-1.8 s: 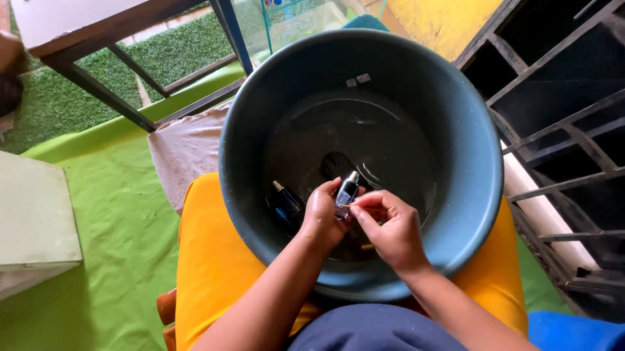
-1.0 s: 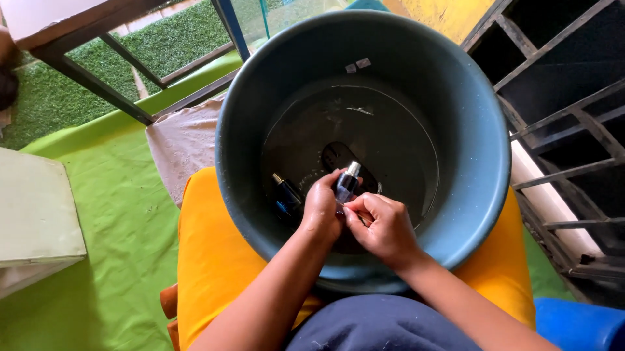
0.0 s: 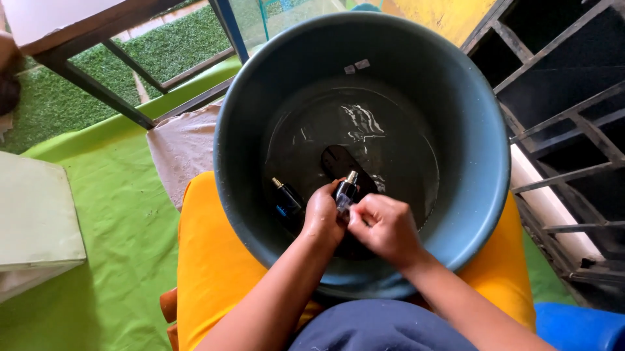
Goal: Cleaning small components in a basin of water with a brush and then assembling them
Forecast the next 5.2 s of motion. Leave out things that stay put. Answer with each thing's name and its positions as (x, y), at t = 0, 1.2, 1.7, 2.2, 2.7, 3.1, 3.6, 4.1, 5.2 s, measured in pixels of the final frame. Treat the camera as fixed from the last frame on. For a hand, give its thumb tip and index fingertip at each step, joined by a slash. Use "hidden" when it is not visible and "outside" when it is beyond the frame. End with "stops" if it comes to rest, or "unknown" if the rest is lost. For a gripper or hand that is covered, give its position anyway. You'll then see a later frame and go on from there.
thin wooden cleaning pick: (349, 207) (341, 214) (343, 206) (349, 199) (356, 187) (363, 169) (349, 184) (349, 191) (353, 192)
left hand: (337, 178)/(348, 177) (334, 179)/(345, 178) (334, 179)/(344, 178) (335, 179)/(346, 178) (337, 178)/(347, 177) (342, 176)/(350, 172) (338, 178)/(354, 175) (346, 182)/(359, 179) (351, 183)/(362, 179)
right hand: (352, 212)/(354, 215) (344, 220)/(346, 225) (347, 213)/(350, 215) (354, 205)/(356, 206) (364, 189)/(361, 190) (367, 187)/(363, 176) (359, 188)/(357, 189) (367, 182)/(363, 183) (371, 179)/(367, 180)

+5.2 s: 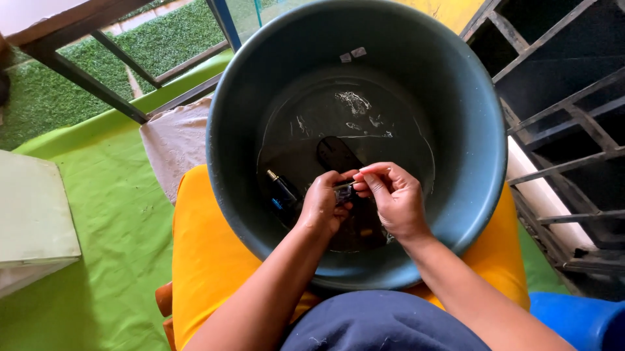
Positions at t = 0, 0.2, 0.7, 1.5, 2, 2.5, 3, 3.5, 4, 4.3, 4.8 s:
small dark perfume bottle with silver nozzle: (344, 191) (343, 192) (342, 193) (343, 191) (341, 183) (330, 188) (320, 189) (324, 190) (328, 189) stops
thin wooden cleaning pick: (347, 183) (345, 186) (343, 187) (352, 187) (352, 176) (336, 193) (330, 199) (336, 192) (331, 195) (336, 188) (336, 191)
left hand: (345, 175)/(356, 171) (344, 176)/(354, 172) (343, 176)/(354, 171) (340, 176)/(355, 172) (332, 163)/(340, 174) (320, 165)/(328, 171) (298, 168)/(318, 176) (311, 167)/(321, 176) (321, 171)/(328, 180) stops
right hand: (365, 171)/(361, 172) (357, 178)/(355, 181) (358, 177)/(354, 178) (363, 175)/(359, 175) (355, 174)/(356, 174) (343, 193)/(343, 194) (334, 205)/(342, 209) (341, 199)/(346, 205) (336, 200)/(339, 210) (343, 191)/(345, 199) (339, 198)/(343, 206)

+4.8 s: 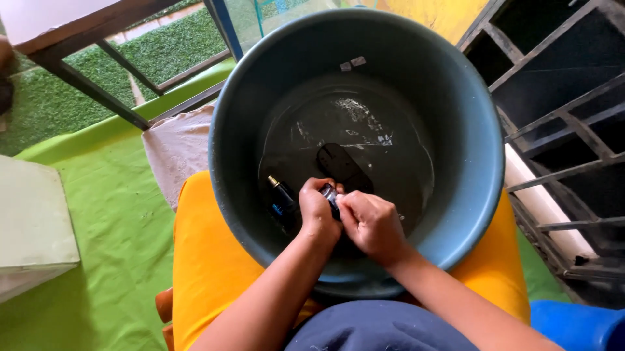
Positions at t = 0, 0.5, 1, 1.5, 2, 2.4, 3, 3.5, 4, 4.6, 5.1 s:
left hand: (325, 178)/(332, 185) (326, 178)/(333, 184) (323, 178)/(330, 184) (321, 176)/(328, 182) (319, 177)/(327, 183) (320, 178)/(328, 184) (323, 178)/(331, 183) (324, 179)/(332, 184) (317, 176)/(325, 181) stops

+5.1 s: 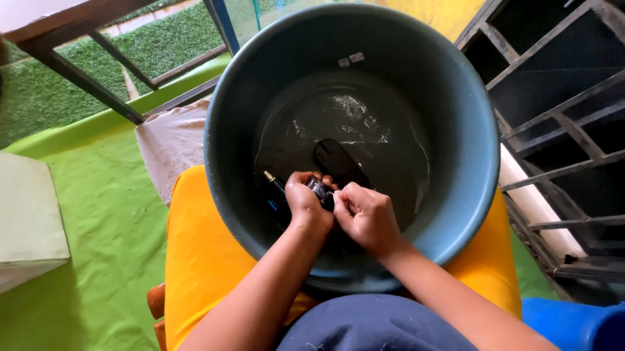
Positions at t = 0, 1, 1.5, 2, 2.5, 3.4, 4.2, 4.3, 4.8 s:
thin wooden cleaning pick: (332, 193) (332, 198) (331, 196) (333, 189) (330, 197) hidden (339, 170) (337, 165) (357, 146)
left hand: (310, 172)/(318, 177) (317, 171)/(327, 177) (321, 171)/(328, 177) (320, 171)/(327, 177) (321, 171)/(328, 178) (323, 172)/(331, 180) (316, 181)/(332, 185) (317, 181)/(330, 183) (337, 177)/(330, 178)
right hand: (336, 198)/(343, 207) (331, 204)/(339, 212) (332, 202)/(338, 212) (338, 194)/(341, 199) (331, 200)/(333, 204) (341, 188)/(343, 195) (342, 174)/(339, 182) (339, 163)/(340, 176) (392, 179)/(384, 178)

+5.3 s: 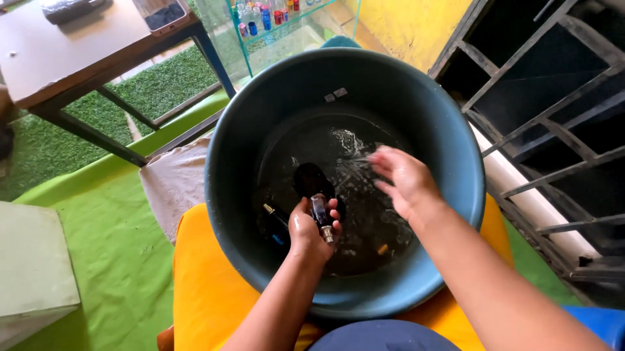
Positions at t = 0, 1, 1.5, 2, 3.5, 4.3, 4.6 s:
small dark perfume bottle with silver nozzle: (321, 214) (334, 216) (333, 217) (335, 216) (335, 218) (335, 223) (334, 218)
thin wooden cleaning pick: (361, 159) (339, 212) (339, 213) (335, 220) (340, 208) (337, 218) (333, 221)
left hand: (305, 201)/(324, 196) (328, 193)/(339, 193) (330, 197)/(341, 199) (329, 199)/(340, 206) (330, 198)/(339, 204) (331, 203)/(339, 198) (327, 206)/(336, 197)
right hand: (379, 154)/(379, 149) (340, 215)/(342, 216) (342, 214)/(346, 218) (337, 224)/(341, 230) (343, 207)/(348, 212) (341, 219)/(344, 221) (335, 226)/(338, 229)

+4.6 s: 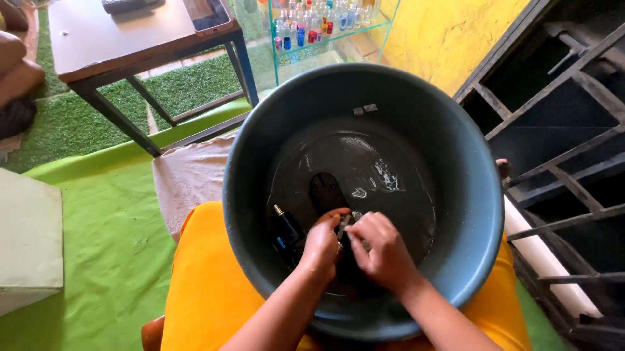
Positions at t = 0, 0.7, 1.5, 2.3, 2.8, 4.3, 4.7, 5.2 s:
small dark perfume bottle with silver nozzle: (344, 228) (342, 239) (330, 235) (343, 226) (342, 232) stops
thin wooden cleaning pick: (346, 227) hidden hidden (353, 213) (346, 216) (353, 214) stops
left hand: (338, 215)/(348, 209) (348, 219)/(351, 208) (326, 215)/(329, 222) (339, 211)/(340, 204) (344, 208)/(347, 207) (349, 209)/(352, 209) stops
right hand: (347, 233)/(350, 236) (353, 229)/(355, 234) (365, 210)/(363, 212) (356, 223)/(361, 213) (346, 221)/(343, 221) (358, 210)/(357, 211) (354, 214)/(352, 216) (354, 213)/(352, 214)

